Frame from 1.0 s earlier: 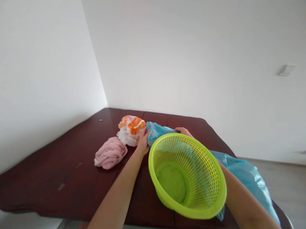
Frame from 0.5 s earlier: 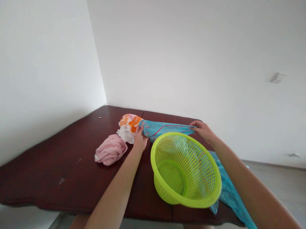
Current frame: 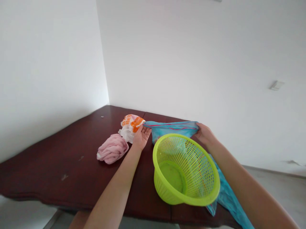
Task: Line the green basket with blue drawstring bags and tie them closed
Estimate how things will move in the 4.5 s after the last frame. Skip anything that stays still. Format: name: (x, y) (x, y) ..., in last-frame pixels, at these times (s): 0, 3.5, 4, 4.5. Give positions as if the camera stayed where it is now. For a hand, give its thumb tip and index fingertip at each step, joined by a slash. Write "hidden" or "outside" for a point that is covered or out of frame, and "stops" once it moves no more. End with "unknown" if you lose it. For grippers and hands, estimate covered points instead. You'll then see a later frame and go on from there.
blue drawstring bag: (171, 130) (233, 133) (233, 157) (233, 181)
white plastic bag with orange print: hidden (172, 123) (136, 124) (135, 141)
left hand: (143, 124)/(145, 125) (170, 113)/(167, 105) (130, 119)/(130, 116) (131, 140)/(127, 137)
right hand: (193, 121)/(195, 124) (287, 150)/(295, 155) unknown

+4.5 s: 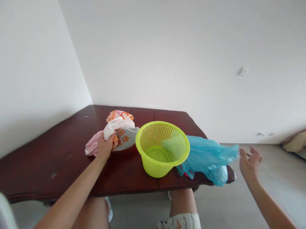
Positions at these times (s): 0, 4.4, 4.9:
blue drawstring bag: (208, 153) hidden (221, 193)
blue drawstring bag: (208, 173) (195, 153) (208, 157)
white plastic bag with orange print: (122, 134) (142, 124) (142, 124)
left hand: (117, 132)/(113, 131) (189, 156)/(193, 154) outside/(218, 219)

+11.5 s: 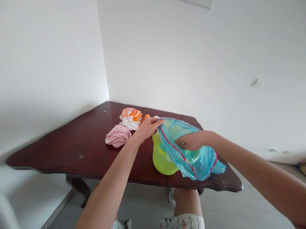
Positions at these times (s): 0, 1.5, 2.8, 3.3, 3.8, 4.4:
blue drawstring bag: (181, 145) (173, 143) (178, 147) hidden hidden (170, 145)
left hand: (167, 119)/(161, 128) (157, 136)/(155, 132) (158, 142)/(162, 142) unknown

